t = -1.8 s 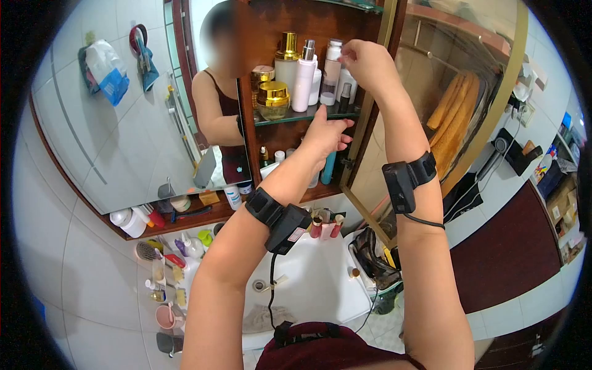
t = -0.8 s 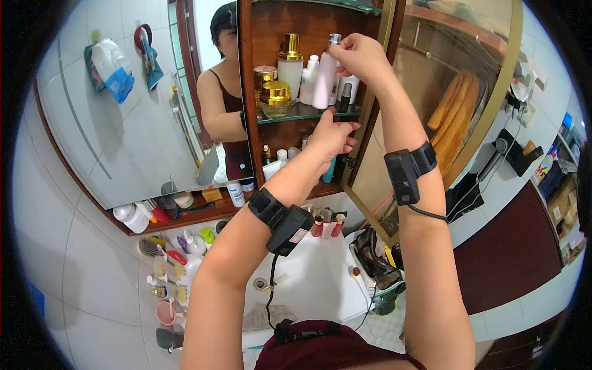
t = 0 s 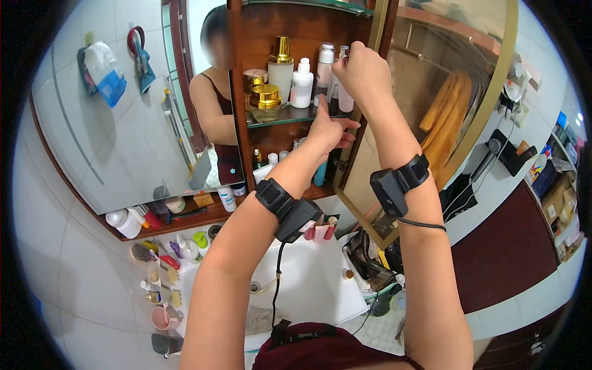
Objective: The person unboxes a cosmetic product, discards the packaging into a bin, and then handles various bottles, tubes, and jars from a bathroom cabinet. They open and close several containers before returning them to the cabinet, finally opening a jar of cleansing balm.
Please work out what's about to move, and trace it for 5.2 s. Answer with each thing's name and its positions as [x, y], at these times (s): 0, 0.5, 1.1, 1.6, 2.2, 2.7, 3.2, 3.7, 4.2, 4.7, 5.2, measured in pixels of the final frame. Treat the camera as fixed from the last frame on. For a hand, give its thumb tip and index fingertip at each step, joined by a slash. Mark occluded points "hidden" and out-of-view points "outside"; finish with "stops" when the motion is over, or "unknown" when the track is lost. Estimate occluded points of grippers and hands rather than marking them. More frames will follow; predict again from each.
red bottle with gold cap: [330, 228] [330, 228] [330, 228] [330, 228] [330, 228] [330, 227] [321, 217] [306, 199] [290, 177] stops
left hand: [347, 121]/[319, 100] [347, 121]/[319, 98] [344, 122]/[316, 99] [343, 133]/[316, 108] [310, 222]/[302, 207] [303, 249]/[304, 243] [304, 245]/[306, 239] [296, 235]/[294, 229] [292, 229]/[291, 222] [289, 215]/[285, 207] [296, 229]/[295, 224]
right hand: [342, 62]/[354, 58] [343, 63]/[356, 62] [349, 63]/[356, 50] [362, 66]/[365, 51] [337, 216]/[334, 218] [336, 228]/[336, 211] [344, 229]/[344, 221] [312, 194]/[318, 176] [291, 177]/[302, 156] [293, 193]/[301, 190] [331, 219]/[335, 220]

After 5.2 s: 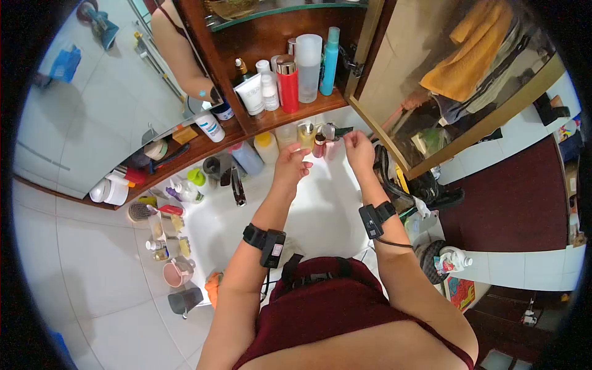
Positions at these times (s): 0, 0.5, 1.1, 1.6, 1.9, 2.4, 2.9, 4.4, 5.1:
red bottle with gold cap: [288, 87] [288, 87] [288, 87] [288, 87] [288, 87] [288, 87] [288, 87] outside outside
red bottle with gold cap: [319, 145] [318, 145] [331, 143] [314, 119] [319, 82] outside outside stops
left hand: [302, 151]/[300, 145] [308, 157]/[306, 151] [306, 155]/[304, 149] [309, 141]/[311, 131] [298, 117]/[309, 105] [304, 123]/[317, 110] [305, 124]/[316, 112] [316, 94]/[319, 82] [300, 101]/[299, 90]
right hand: [345, 136]/[350, 136] [319, 144]/[325, 134] [333, 142]/[342, 128] [317, 109]/[332, 83] [303, 113]/[339, 55] outside outside unknown

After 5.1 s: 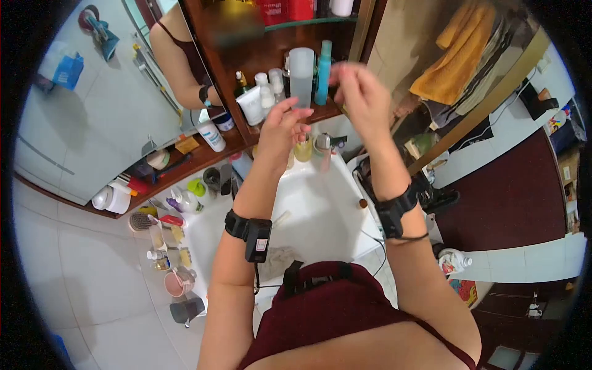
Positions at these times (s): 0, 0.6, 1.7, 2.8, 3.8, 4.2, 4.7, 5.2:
pink squeeze tube: [326, 161] [324, 164] [285, 95] [283, 90] stops
left hand: [297, 111]/[296, 101] [301, 151]/[304, 145] [288, 134]/[281, 124] [324, 182]/[322, 176] [318, 211]/[317, 206] [306, 213]/[304, 208] [315, 205]/[315, 197] [274, 215]/[275, 207]
right hand: [343, 71]/[334, 71] [327, 159]/[323, 153] [290, 84]/[288, 70] [337, 232]/[336, 228] [345, 182]/[346, 177] [343, 181]/[353, 165] [386, 176]/[400, 167] [319, 184]/[316, 192]

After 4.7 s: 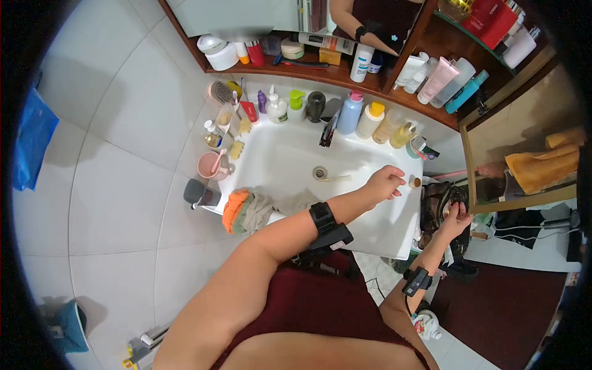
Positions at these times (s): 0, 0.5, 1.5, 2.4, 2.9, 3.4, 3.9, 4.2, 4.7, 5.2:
red squeeze tube: [249, 110] [249, 110] [246, 108] [373, 107] [488, 89] [495, 74] [500, 71] [493, 61] [501, 65] [530, 56]
small dark spray bottle: [505, 47] [505, 47] [505, 47] [505, 47] [505, 47] [507, 44] [509, 41] [528, 77] [527, 97] [526, 80]
left hand: [400, 181]/[402, 176] [364, 163]/[367, 158] [242, 141]/[245, 137] [349, 134]/[335, 123] [464, 111]/[466, 110] [482, 100]/[480, 97] [488, 95]/[484, 90] [483, 88]/[481, 83] [488, 92]/[487, 88] [503, 86]/[484, 65]
right hand: [457, 203]/[469, 206] [412, 168]/[403, 173] [248, 111]/[253, 106] [380, 100]/[385, 97] [484, 109]/[486, 97] [515, 49]/[519, 57] [515, 41]/[518, 48] [532, 87]/[541, 83] [524, 95]/[524, 88] [519, 66]/[522, 67]

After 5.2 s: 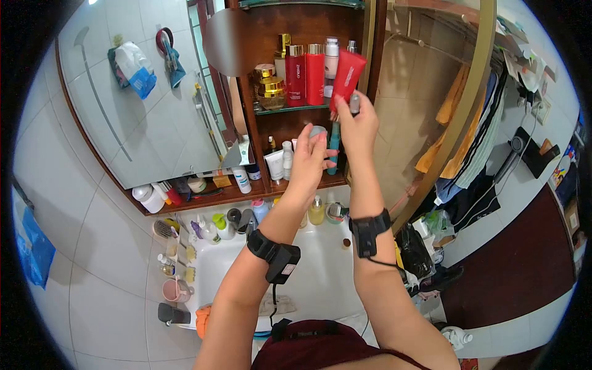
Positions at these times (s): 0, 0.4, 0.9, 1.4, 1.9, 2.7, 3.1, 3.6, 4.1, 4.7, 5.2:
red squeeze tube: [346, 80] [332, 66] stops
small dark spray bottle: [354, 104] [338, 86] [339, 96] [338, 104] [285, 77] [271, 69] stops
left hand: [322, 135]/[312, 126] [326, 137]/[327, 130] [320, 140]/[322, 133] [311, 147]/[315, 140] [292, 155]/[299, 147] [273, 158]/[280, 152] [276, 164]/[284, 157] [275, 168]/[284, 161] [273, 227]/[279, 222] [223, 269]/[227, 265] [198, 279]/[201, 275]
right hand: [337, 100]/[346, 96] [327, 85]/[342, 77] [336, 96]/[343, 84] [332, 102]/[340, 93] [273, 85]/[283, 72] [267, 74]/[280, 55] [270, 88]/[283, 77] [273, 96]/[286, 88] [291, 217]/[292, 216] [229, 267]/[230, 266] [199, 275]/[201, 274]

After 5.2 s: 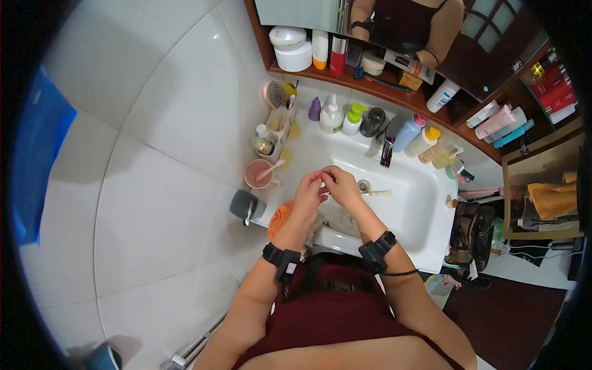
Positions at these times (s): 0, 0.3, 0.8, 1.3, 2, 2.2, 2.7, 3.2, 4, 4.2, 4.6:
small purple bottle: [314, 109] [314, 109] hidden hidden [397, 164] [417, 163] [438, 109] [435, 117] [442, 109] [445, 110] [444, 103]
left hand: [320, 178]/[322, 173] [317, 167]/[317, 161] [310, 136]/[316, 134] [308, 135]/[319, 138] [382, 160]/[402, 162] [408, 160]/[420, 158] [450, 134]/[440, 118] [444, 127]/[436, 117] [439, 104]/[431, 91] [437, 105]/[431, 91] [428, 108]/[423, 96]
right hand: [323, 174]/[323, 172] [310, 126]/[313, 114] [315, 104]/[314, 103] [320, 107]/[319, 106] [394, 187]/[409, 168] [416, 180]/[432, 164] [445, 129]/[458, 122] [432, 139]/[448, 129] [440, 124]/[464, 118] [446, 125]/[468, 119] [449, 120]/[456, 121]

